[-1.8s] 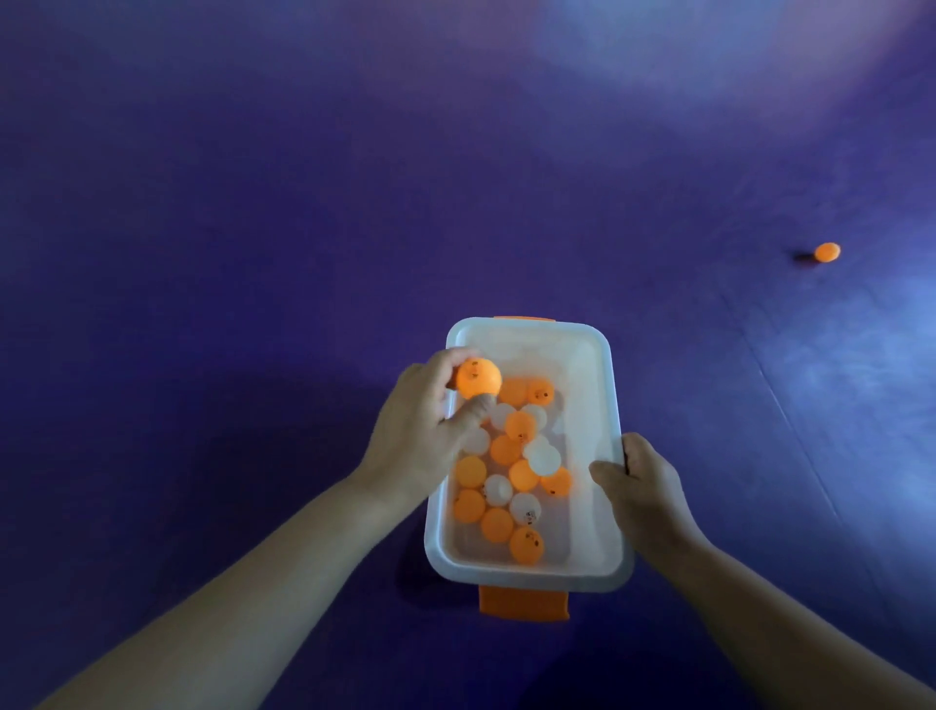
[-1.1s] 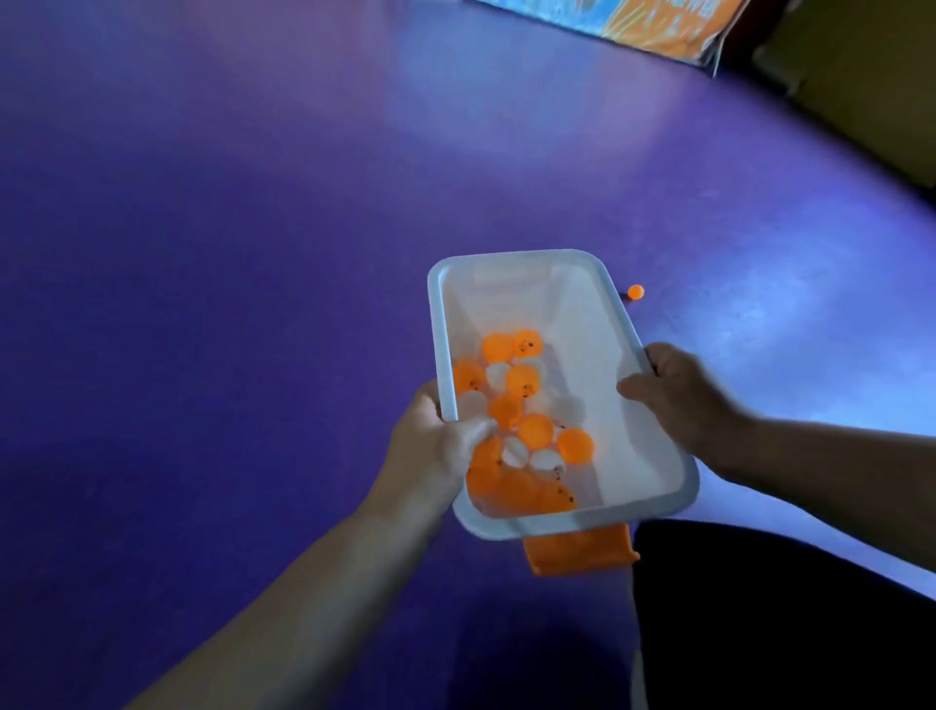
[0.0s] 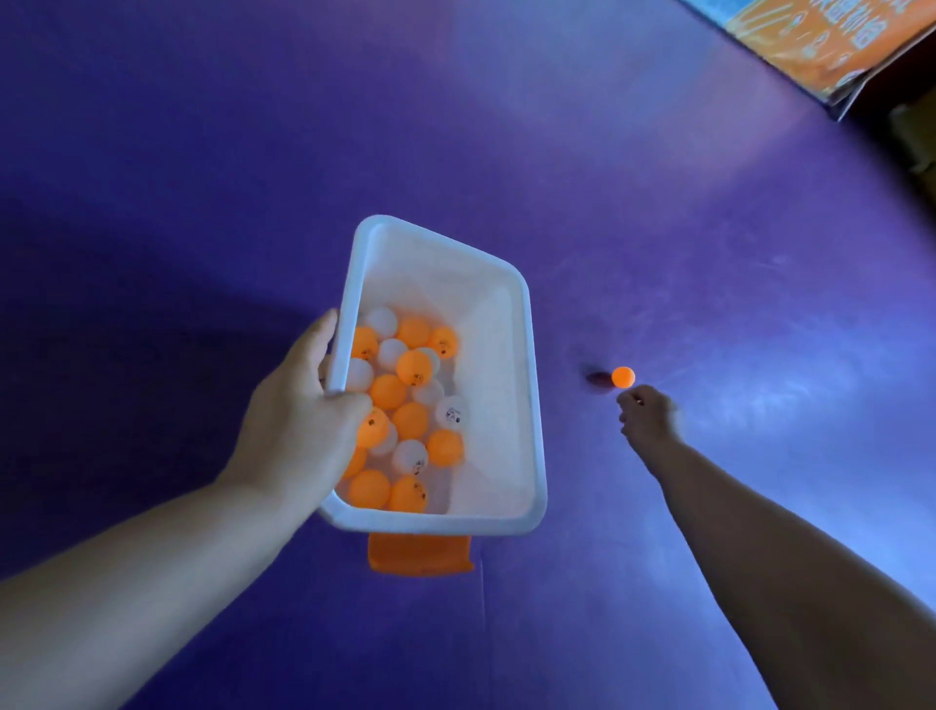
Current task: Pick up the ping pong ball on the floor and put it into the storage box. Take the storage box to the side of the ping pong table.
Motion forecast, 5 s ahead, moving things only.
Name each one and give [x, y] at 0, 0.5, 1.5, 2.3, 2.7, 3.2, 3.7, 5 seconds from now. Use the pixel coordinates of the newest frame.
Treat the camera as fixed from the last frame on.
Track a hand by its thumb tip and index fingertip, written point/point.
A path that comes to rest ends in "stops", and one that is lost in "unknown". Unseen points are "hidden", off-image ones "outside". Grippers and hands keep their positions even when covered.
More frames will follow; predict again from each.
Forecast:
white plastic storage box with orange latches: [434, 381] [510, 338] hidden hidden hidden hidden hidden hidden
left hand: [364, 389]/[348, 299] [452, 338]/[436, 269] unknown
right hand: [623, 401]/[618, 414] [616, 388]/[608, 366] outside unknown

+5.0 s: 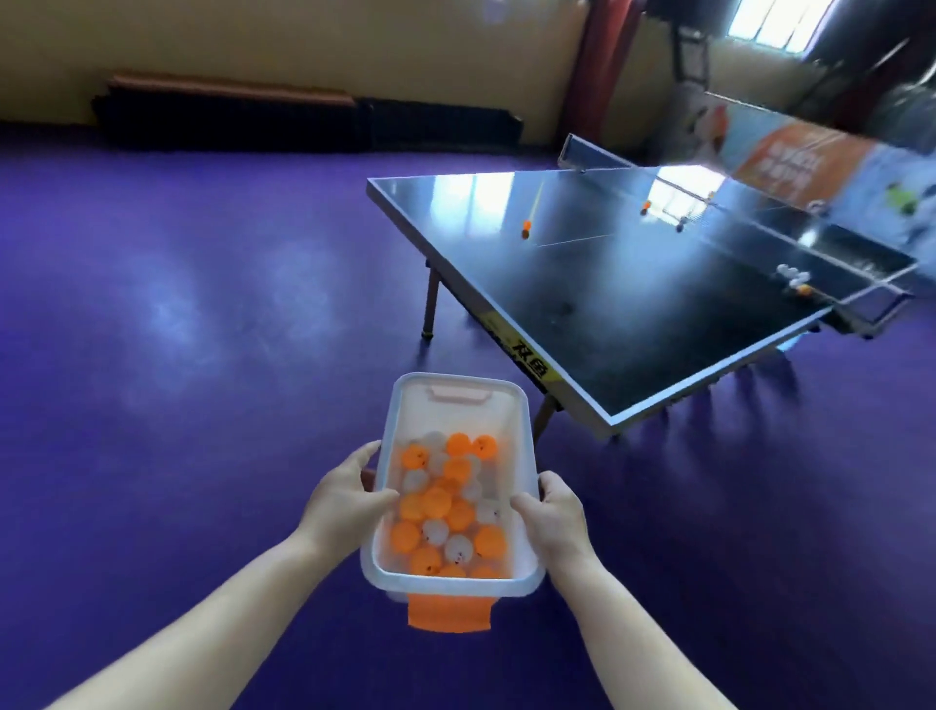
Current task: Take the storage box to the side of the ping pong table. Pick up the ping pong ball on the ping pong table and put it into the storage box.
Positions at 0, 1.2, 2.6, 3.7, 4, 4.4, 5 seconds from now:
white plastic storage box with orange latches: [456, 486] [384, 226] [453, 162] [426, 147] [369, 118] [339, 107] [350, 84]
orange ping pong ball: [526, 227] [526, 227] [526, 227] [451, 146] hidden hidden hidden
left hand: [402, 494]/[396, 443] [361, 213]/[362, 204] [440, 152]/[440, 150] [411, 141]/[413, 139] [354, 112]/[357, 110] [324, 99]/[326, 98] [337, 77]/[338, 75]
right hand: [514, 497]/[519, 504] [414, 242]/[414, 243] [500, 184]/[496, 186] [445, 129]/[450, 129] [393, 117]/[394, 113] [355, 112]/[360, 113] [363, 92]/[364, 90]

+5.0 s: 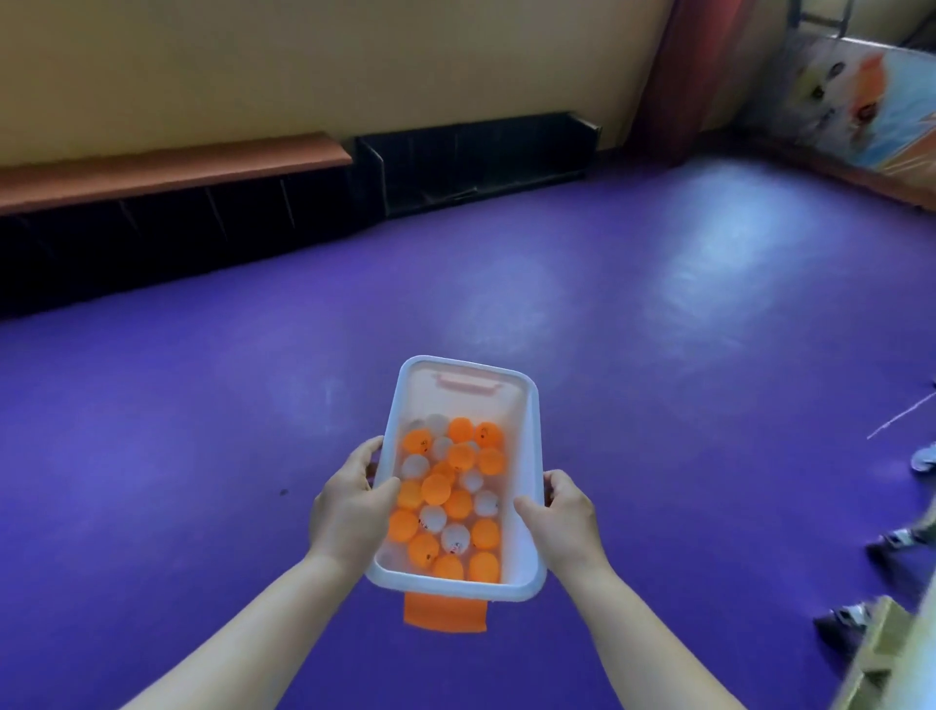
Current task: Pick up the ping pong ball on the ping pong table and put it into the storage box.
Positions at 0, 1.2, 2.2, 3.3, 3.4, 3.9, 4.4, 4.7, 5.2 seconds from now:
white plastic storage box with orange latches: [461, 479] [738, 291] outside outside outside outside outside outside outside
left hand: [396, 469]/[397, 440] [705, 269]/[716, 259] [916, 235]/[933, 228] outside outside outside outside outside outside
right hand: [520, 496]/[525, 494] [766, 325]/[779, 324] outside outside outside outside outside outside outside

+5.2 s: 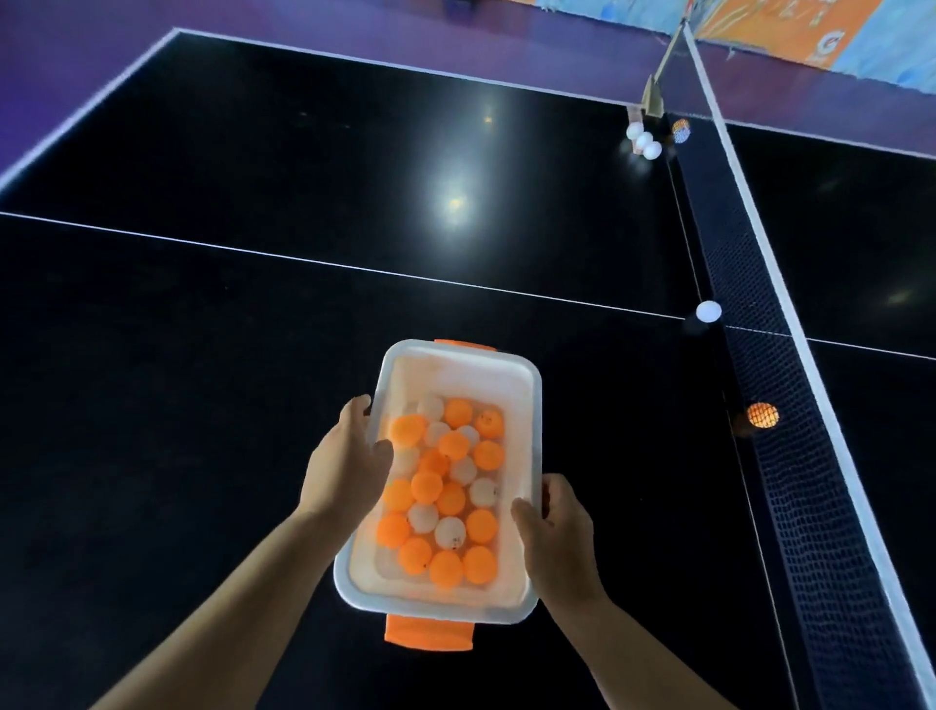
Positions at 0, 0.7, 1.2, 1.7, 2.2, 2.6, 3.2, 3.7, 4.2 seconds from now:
white plastic storage box with orange latches: [446, 480] [602, 365] [611, 351] [636, 346] [695, 407] [687, 411] [696, 422] [589, 535] outside
white ping pong ball: [708, 312] [708, 312] [700, 307] [688, 299] hidden hidden hidden hidden hidden
orange ping pong ball: [762, 416] [762, 416] [762, 416] [762, 416] [762, 416] [770, 414] [896, 380] hidden hidden
left hand: [384, 439]/[369, 396] [547, 329]/[547, 312] [560, 310]/[561, 297] [579, 329]/[578, 324] [639, 382]/[635, 372] [633, 389]/[630, 382] [639, 401]/[628, 386] [499, 528]/[493, 510] outside
right hand: [517, 495]/[519, 495] [699, 314]/[690, 309] [694, 333]/[683, 304] [725, 256]/[716, 269] [868, 370]/[849, 371] [774, 414]/[772, 415] [893, 392]/[912, 365] [720, 496]/[710, 454] outside

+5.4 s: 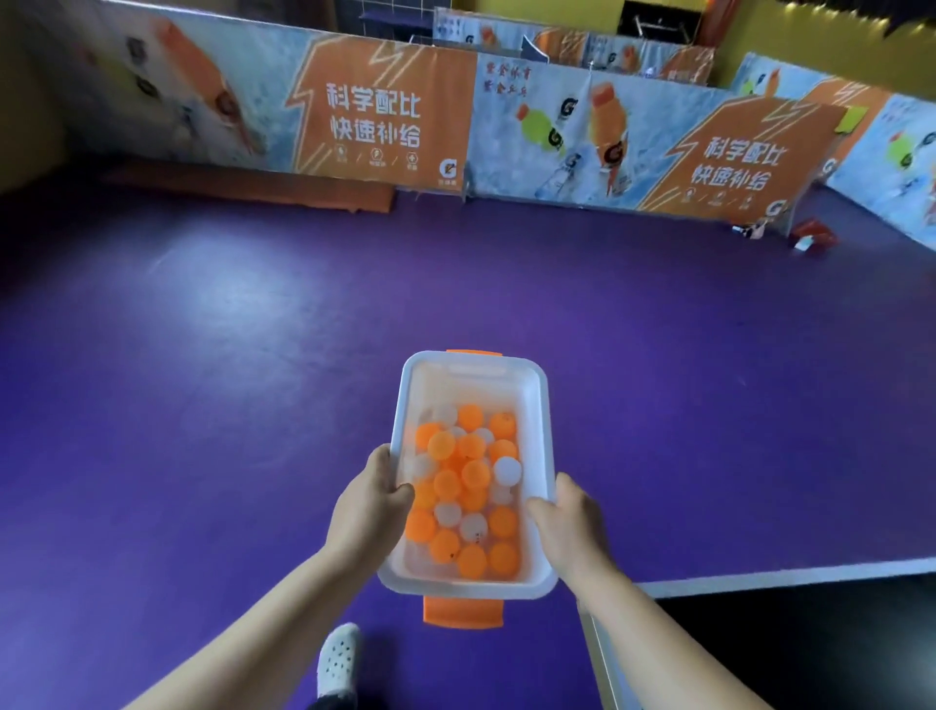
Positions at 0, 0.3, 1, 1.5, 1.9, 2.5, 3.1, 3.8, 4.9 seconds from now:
white plastic storage box with orange latches: [471, 474] [458, 346] [624, 269] [740, 256] [828, 243] outside outside outside outside
left hand: [402, 487]/[404, 464] [406, 343]/[412, 326] [591, 256]/[590, 253] [708, 245]/[708, 243] [799, 235]/[802, 236] outside outside outside outside
right hand: [534, 501]/[538, 506] [500, 378]/[502, 381] [645, 298]/[650, 301] [756, 274]/[757, 288] [838, 252]/[839, 263] outside outside outside outside

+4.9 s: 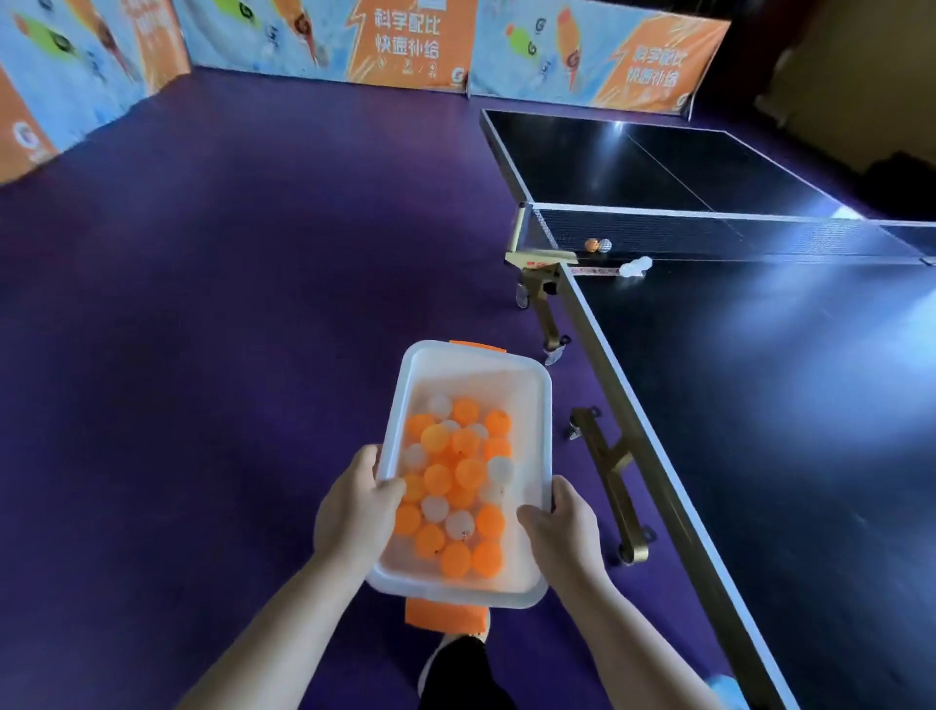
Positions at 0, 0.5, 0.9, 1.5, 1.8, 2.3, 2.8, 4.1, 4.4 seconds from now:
white plastic storage box with orange latches: [467, 473] [526, 294] [586, 250] [653, 253] [686, 271] [698, 271] [700, 271] [697, 277] [693, 268]
white ping pong ball: [626, 271] [626, 271] [626, 271] [626, 271] [626, 271] [626, 268] [689, 250] hidden hidden
white ping pong ball: [636, 266] [636, 266] [636, 266] [636, 266] [636, 266] [636, 266] [636, 266] [680, 226] [673, 245]
white ping pong ball: [645, 262] [645, 262] [645, 262] [645, 262] [645, 262] [645, 262] [645, 262] [696, 225] hidden
left hand: [392, 475]/[390, 449] [482, 284]/[476, 273] [553, 236]/[554, 234] [635, 230]/[635, 236] [637, 239]/[637, 242] [639, 265]/[628, 257] [693, 220]/[691, 228] [702, 208]/[698, 226] [672, 240]/[689, 231]
right hand: [529, 517]/[542, 518] [561, 326]/[569, 328] [610, 275]/[620, 277] [667, 275]/[664, 278] [701, 282]/[699, 291] [715, 284]/[712, 285] [718, 281]/[713, 282] [714, 287]/[712, 291] [709, 277]/[705, 284]

